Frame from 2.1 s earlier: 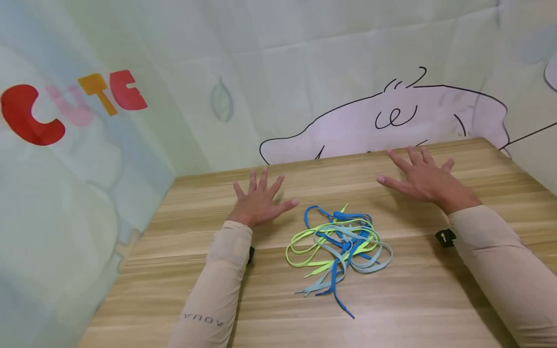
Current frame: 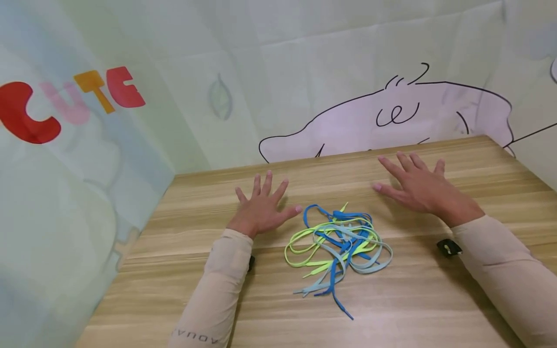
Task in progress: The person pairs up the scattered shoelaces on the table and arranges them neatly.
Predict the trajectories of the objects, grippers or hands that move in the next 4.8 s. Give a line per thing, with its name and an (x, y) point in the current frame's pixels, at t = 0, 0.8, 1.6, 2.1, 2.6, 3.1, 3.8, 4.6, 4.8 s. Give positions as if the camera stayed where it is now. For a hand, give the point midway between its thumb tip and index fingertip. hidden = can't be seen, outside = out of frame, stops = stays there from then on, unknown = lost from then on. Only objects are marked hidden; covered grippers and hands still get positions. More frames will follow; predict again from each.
dark blue shoelace: (344, 216) (344, 216) (344, 216) (344, 216) (344, 216) (344, 216) (345, 218) (342, 202) (340, 197)
right hand: (365, 171) (355, 176) (347, 180) (338, 191) (337, 208) (340, 216) (347, 224) (341, 202) (345, 198)

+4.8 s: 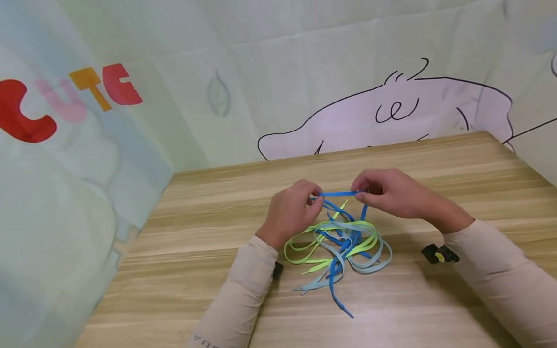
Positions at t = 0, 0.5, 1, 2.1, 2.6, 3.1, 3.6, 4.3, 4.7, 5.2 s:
dark blue shoelace: (339, 194) (336, 181) (332, 173) (329, 164) (331, 160) (333, 160) (336, 164) (338, 170) (339, 179) (338, 179)
left hand: (311, 197) (295, 186) (278, 180) (262, 173) (256, 170) (251, 170) (249, 173) (247, 177) (249, 173) (248, 172)
right hand: (344, 195) (352, 181) (361, 169) (379, 155) (388, 151) (396, 149) (403, 151) (412, 152) (408, 155) (405, 153)

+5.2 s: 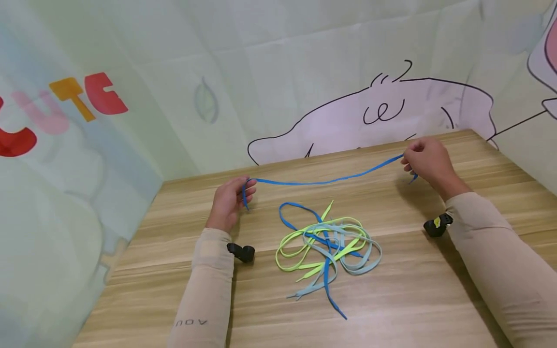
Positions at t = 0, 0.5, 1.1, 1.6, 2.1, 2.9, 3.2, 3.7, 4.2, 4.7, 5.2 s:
left hand: (238, 177) (238, 178) (233, 180) (221, 180) (218, 181) (213, 184) (206, 186) (211, 185) (241, 185) (263, 191) (271, 199)
right hand: (393, 154) (387, 157) (398, 158) (403, 160) (401, 160) (395, 165) (396, 165) (390, 167) (380, 170) (367, 173) (361, 178)

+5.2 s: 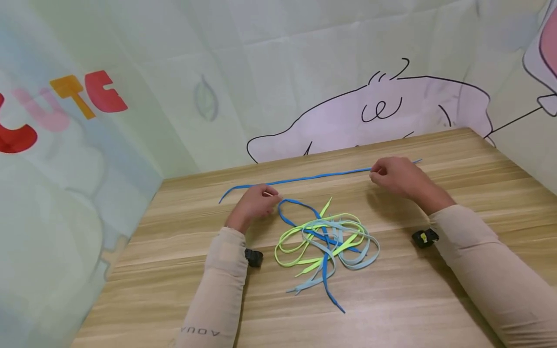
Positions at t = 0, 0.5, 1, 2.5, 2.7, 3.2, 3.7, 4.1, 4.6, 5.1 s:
dark blue shoelace: (318, 216) (318, 216) (318, 216) (318, 213) (318, 213) (318, 208) (316, 204) (316, 204) (318, 203) (323, 193)
left hand: (269, 197) (274, 202) (276, 208) (266, 219) (266, 218) (272, 202) (282, 189) (295, 190) (309, 194) (308, 192)
right hand: (359, 175) (355, 179) (350, 179) (348, 183) unknown

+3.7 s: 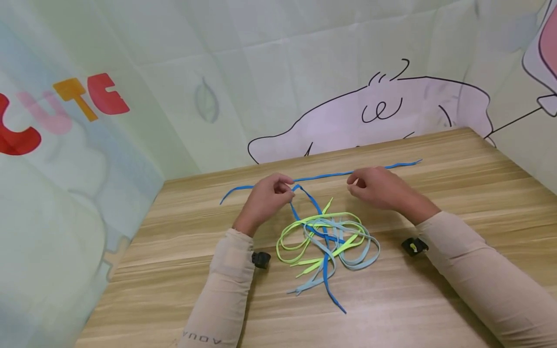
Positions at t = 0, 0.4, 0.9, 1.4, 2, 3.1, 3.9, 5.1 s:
dark blue shoelace: (317, 205) (317, 204) (319, 204) (324, 194) (328, 185) (333, 168) (337, 160) (343, 161)
left hand: (283, 189) (296, 191) (310, 195) (309, 192) (307, 189) (297, 186) (281, 172) (267, 170)
right hand: (338, 186) (324, 189) (312, 201) (317, 202) (322, 187) (329, 171) (336, 163) (348, 157)

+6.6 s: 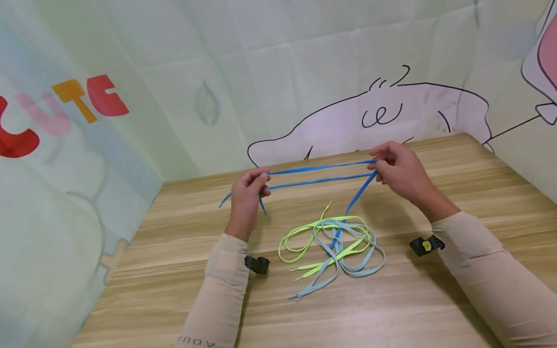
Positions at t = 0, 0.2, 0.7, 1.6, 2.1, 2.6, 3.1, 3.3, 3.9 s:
dark blue shoelace: (346, 164) (346, 165) (347, 167) (343, 168) (336, 166) (332, 169) (329, 167) (329, 167) (328, 179)
left hand: (258, 172) (258, 172) (256, 173) (254, 174) (248, 174) (243, 175) (236, 177) stops
right hand: (362, 159) (363, 158) (362, 160) (371, 164) (380, 158) (388, 156) (396, 157) (398, 157) (403, 155)

